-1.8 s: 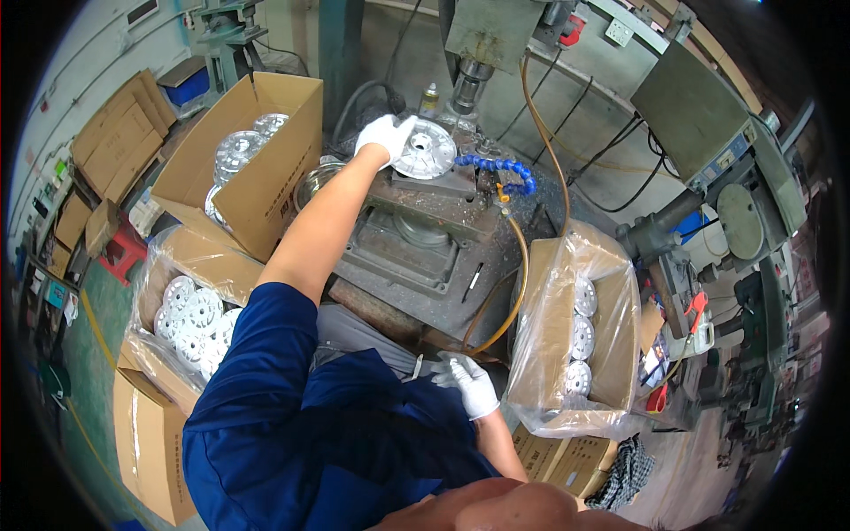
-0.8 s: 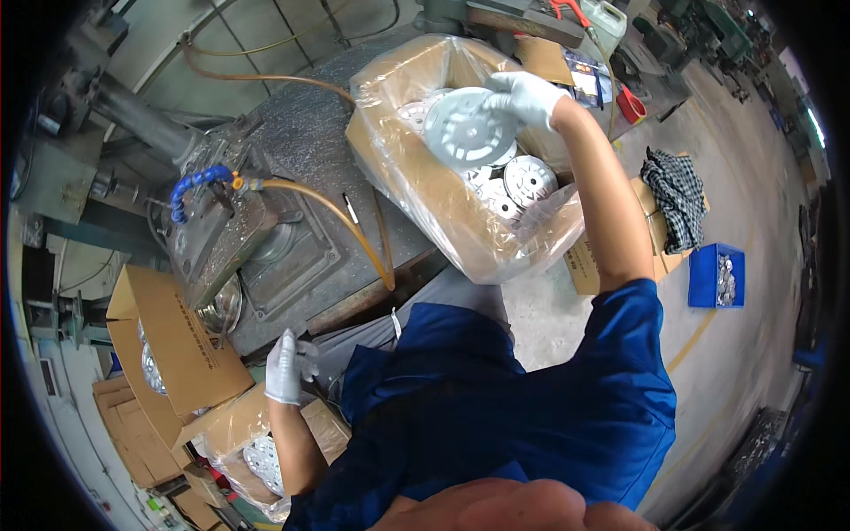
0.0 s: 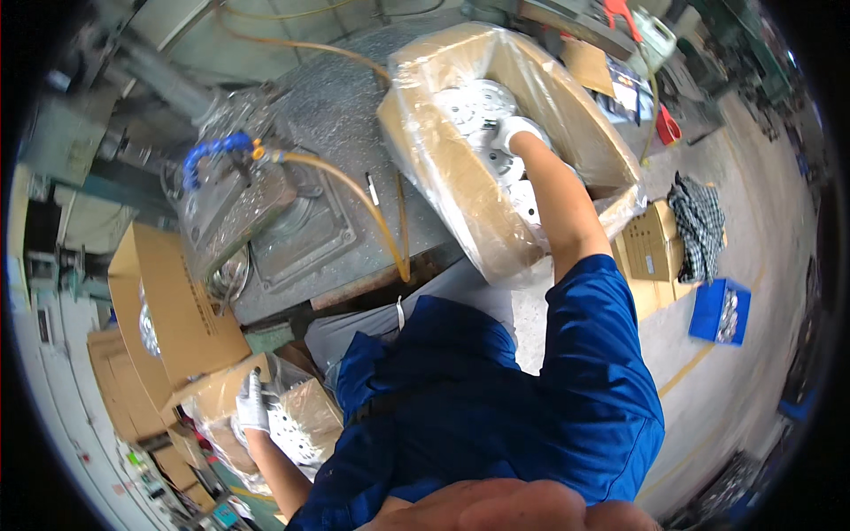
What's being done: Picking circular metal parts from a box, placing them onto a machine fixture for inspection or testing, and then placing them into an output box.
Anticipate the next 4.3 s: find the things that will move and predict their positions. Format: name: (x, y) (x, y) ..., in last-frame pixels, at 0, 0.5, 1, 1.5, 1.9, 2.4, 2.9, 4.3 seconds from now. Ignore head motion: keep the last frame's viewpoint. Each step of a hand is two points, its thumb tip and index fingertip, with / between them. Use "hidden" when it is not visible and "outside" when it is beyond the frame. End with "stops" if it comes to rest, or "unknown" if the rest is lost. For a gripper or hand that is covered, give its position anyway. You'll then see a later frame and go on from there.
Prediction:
silver perforated metal disc: (253, 430) (253, 430) (255, 431) (206, 469) (256, 357) (268, 307) (198, 186) (205, 189)
left hand: (252, 375)/(260, 374) (257, 468)/(263, 471) (258, 427)/(255, 432) (230, 458)/(233, 456) (273, 378)/(261, 361) (268, 287)/(234, 270) (187, 178)/(173, 200) (192, 178)/(182, 198)
right hand: (499, 136)/(506, 129) (531, 97)/(530, 93) (398, 256)/(401, 231) (413, 279)/(411, 256) (294, 303)/(284, 301) (315, 284)/(303, 260) (409, 306)/(400, 303) (414, 300)/(407, 292)

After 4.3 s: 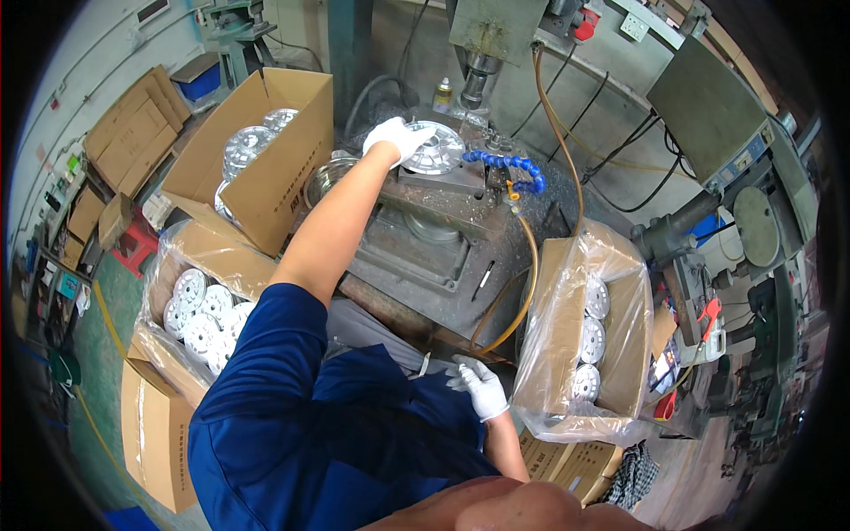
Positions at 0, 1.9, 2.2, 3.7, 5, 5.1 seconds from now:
silver perforated metal disc: (428, 147) (432, 149) hidden (360, 253) (570, 334) (569, 332)
right hand: (462, 367)/(457, 357) (439, 358)/(435, 348) (439, 362)/(435, 352) (464, 379)/(480, 343) (564, 376)/(567, 356) (562, 375)/(565, 357)

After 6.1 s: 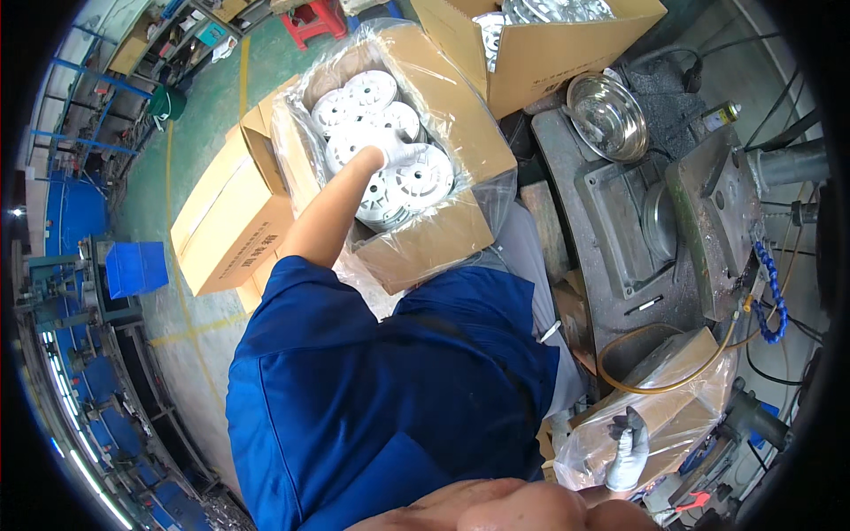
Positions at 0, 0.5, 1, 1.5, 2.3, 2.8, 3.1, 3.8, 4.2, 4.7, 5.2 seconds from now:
silver perforated metal disc: (418, 175) (408, 172) (675, 343) (666, 365) (737, 208) (738, 195) (743, 201) (740, 201) (736, 193) stops
left hand: (421, 146)/(403, 135) (395, 148)/(398, 138) (614, 315)/(638, 299) (636, 320)/(667, 260) (732, 182)/(717, 139) (738, 178)/(706, 135) (743, 183)/(709, 141) (742, 184)/(707, 141) (740, 178)/(711, 130) stops
right hand: (628, 428)/(631, 410) (624, 424)/(628, 406) (623, 353)/(637, 302) (647, 348)/(653, 309) (599, 340)/(595, 315) (569, 367)/(566, 355) (579, 364)/(576, 351) (577, 373)/(575, 360) (577, 368)/(578, 354) (573, 354)/(557, 341) (569, 347)/(554, 334)

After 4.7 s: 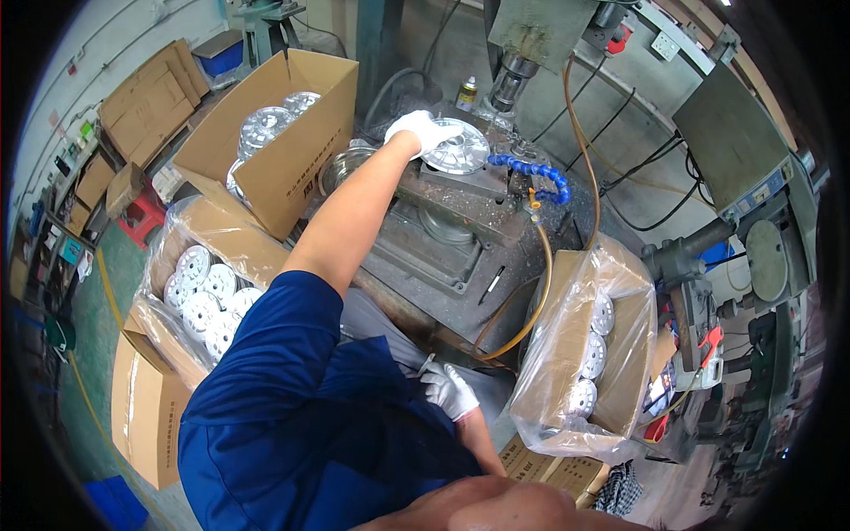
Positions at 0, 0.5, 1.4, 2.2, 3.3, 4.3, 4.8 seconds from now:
silver perforated metal disc: (454, 146) (455, 147) (455, 147) (453, 145) (345, 149) (590, 311) (596, 306)
left hand: (461, 133)/(429, 126) (461, 134)/(429, 126) (459, 133)/(430, 127) (457, 126)/(428, 125) (369, 129)/(394, 134) (346, 262)/(356, 280) (271, 255)/(279, 267)
right hand: (453, 364)/(430, 365) (452, 363)/(431, 362) (451, 363)/(431, 362) (453, 362)/(434, 360) (437, 374)/(432, 362) (606, 319)/(604, 326) (597, 313)/(603, 324)

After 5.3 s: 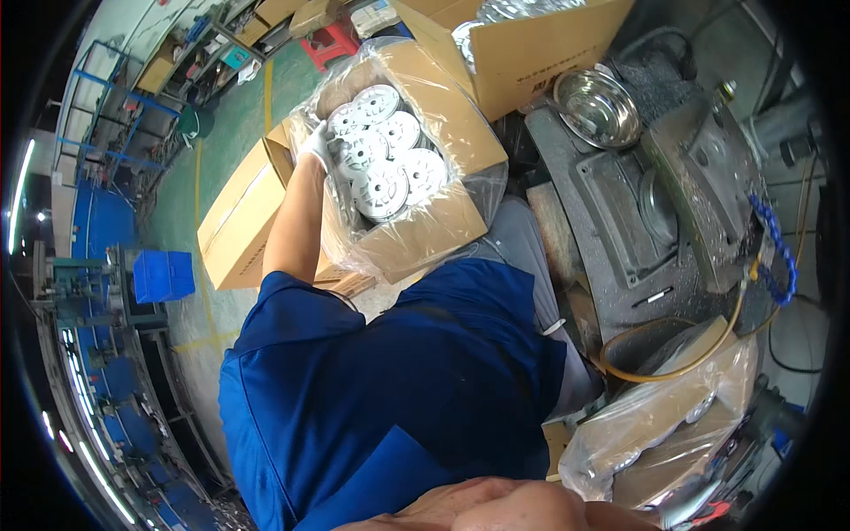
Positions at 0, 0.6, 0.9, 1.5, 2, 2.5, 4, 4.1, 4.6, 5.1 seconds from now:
silver perforated metal disc: (376, 104) (379, 104) (362, 99) (621, 237) (655, 239) (704, 143) (707, 143) (708, 144) (720, 160) (716, 155)
left hand: (327, 118)/(341, 128) (363, 99)/(365, 112) (360, 97)/(360, 101) (603, 219)/(605, 190) (677, 236)/(665, 168) (730, 152)/(717, 84) (728, 147)/(693, 101) (728, 146)/(693, 104) (733, 153)/(706, 124) (736, 154)/(703, 121)
right hand: (721, 460)/(722, 445) (675, 442)/(682, 412) (654, 413)/(666, 388) (602, 260)/(629, 233) (621, 276)/(628, 255) (583, 350)/(581, 334) (565, 352)/(566, 342) (565, 349)/(566, 338) (569, 350)/(570, 339) (563, 342)/(566, 334)

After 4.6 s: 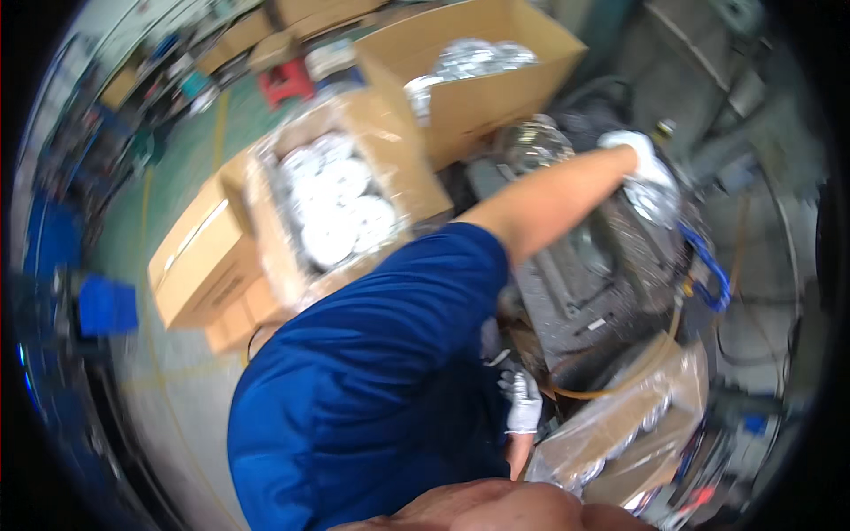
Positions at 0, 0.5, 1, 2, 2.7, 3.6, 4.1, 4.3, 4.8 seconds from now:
silver perforated metal disc: (652, 194) (649, 190) (644, 185) (543, 201) (627, 439) hidden hidden hidden hidden
silver perforated metal disc: (328, 235) (328, 235) (328, 235) (328, 235) (328, 235) (328, 235) (328, 235) (333, 241) (334, 200)
left hand: (663, 187)/(638, 164) (666, 188)/(635, 161) (658, 181)/(629, 149) (574, 178)/(592, 196) (502, 195)/(497, 214) (305, 142)/(313, 153) (336, 206)/(325, 196) (338, 225)/(328, 204) (335, 196)/(328, 189)
right hand: (517, 377)/(516, 368) (510, 371)/(512, 364) (508, 378)/(512, 369) (524, 400)/(562, 385) (633, 448)/(627, 454) (641, 458)/(640, 458) (636, 446)/(646, 429) (627, 437)/(637, 420) (607, 424)/(614, 406)

